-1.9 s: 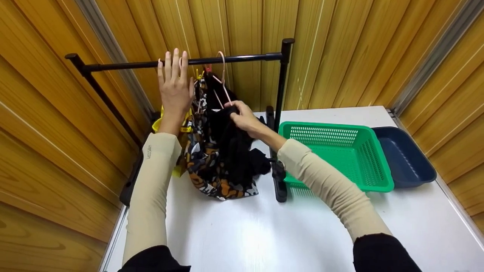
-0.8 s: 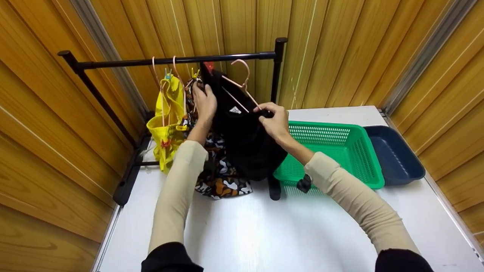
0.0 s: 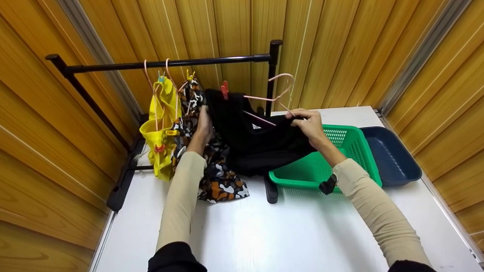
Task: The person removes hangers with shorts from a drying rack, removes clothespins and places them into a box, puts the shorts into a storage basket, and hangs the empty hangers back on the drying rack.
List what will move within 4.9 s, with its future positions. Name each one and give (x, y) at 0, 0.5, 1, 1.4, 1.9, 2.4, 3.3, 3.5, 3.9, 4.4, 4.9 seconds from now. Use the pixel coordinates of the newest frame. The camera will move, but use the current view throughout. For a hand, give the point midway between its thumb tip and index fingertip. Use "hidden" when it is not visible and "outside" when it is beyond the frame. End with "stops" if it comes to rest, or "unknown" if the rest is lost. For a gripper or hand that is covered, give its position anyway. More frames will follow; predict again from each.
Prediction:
black shorts: (257, 141) (262, 142) (260, 133) (263, 128) (289, 127) (323, 154) (319, 159) (318, 161) (314, 157) (310, 159) (308, 159)
pink wire hanger: (268, 107) (278, 106) (280, 104) (281, 105) (305, 104) (327, 128) (319, 135) (320, 135) (313, 131) (301, 133) (301, 136)
red clothespin: (225, 90) (234, 87) (237, 80) (236, 86) (256, 89) (284, 123) (274, 130) (274, 132) (268, 130) (258, 135) (258, 138)
left hand: (216, 108) (246, 153) (241, 140) (251, 134) (282, 130) (306, 158) (285, 148) (273, 137) (269, 138) (260, 141) (259, 141)
right hand: (292, 122) (298, 121) (299, 120) (304, 118) (331, 111) (357, 130) (346, 143) (348, 143) (340, 136) (335, 133) (342, 138)

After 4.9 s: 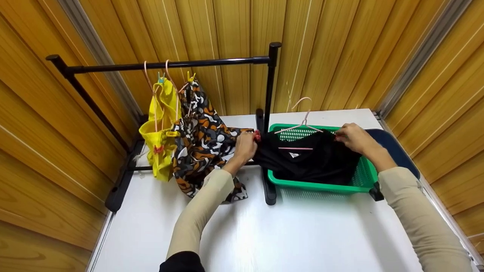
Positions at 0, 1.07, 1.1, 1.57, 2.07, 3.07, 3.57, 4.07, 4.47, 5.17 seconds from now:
red clothespin: (338, 137) (340, 137) (340, 137) (347, 136) (364, 129) hidden hidden (390, 164) stops
left hand: (258, 142) (257, 146) (257, 146) (257, 145) (256, 145) (257, 146) (257, 147) (256, 147) (254, 148) (249, 151)
right hand: (340, 140) (345, 139) (345, 139) (354, 138) (372, 132) unknown

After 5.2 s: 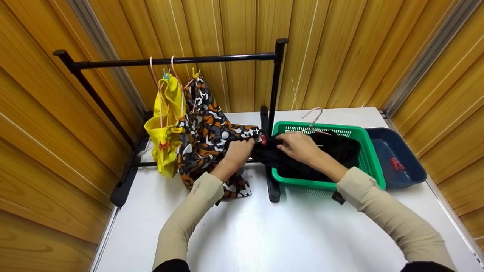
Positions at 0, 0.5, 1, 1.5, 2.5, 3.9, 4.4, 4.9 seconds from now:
red clothespin: (262, 139) (263, 141) (265, 144) (267, 139) (287, 140) hidden hidden (400, 173)
right hand: (282, 146) (267, 146) (268, 150) (272, 145) (296, 142) unknown

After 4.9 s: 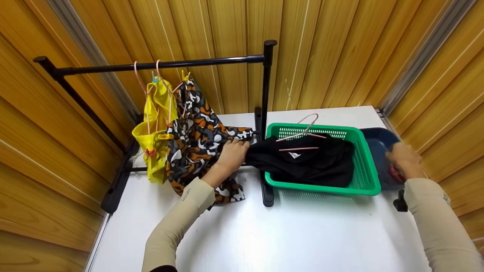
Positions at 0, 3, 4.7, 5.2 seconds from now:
pink wire hanger: (302, 140) (310, 128) (361, 135) (352, 134)
left hand: (248, 151) (280, 133) unknown
right hand: (395, 157) (359, 119) (393, 142) (391, 141)

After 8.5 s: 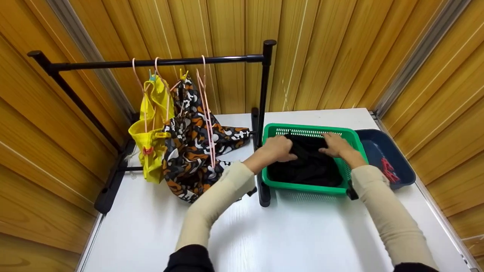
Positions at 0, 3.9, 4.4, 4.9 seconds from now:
left hand: (293, 156) (299, 129) (296, 146) (294, 154)

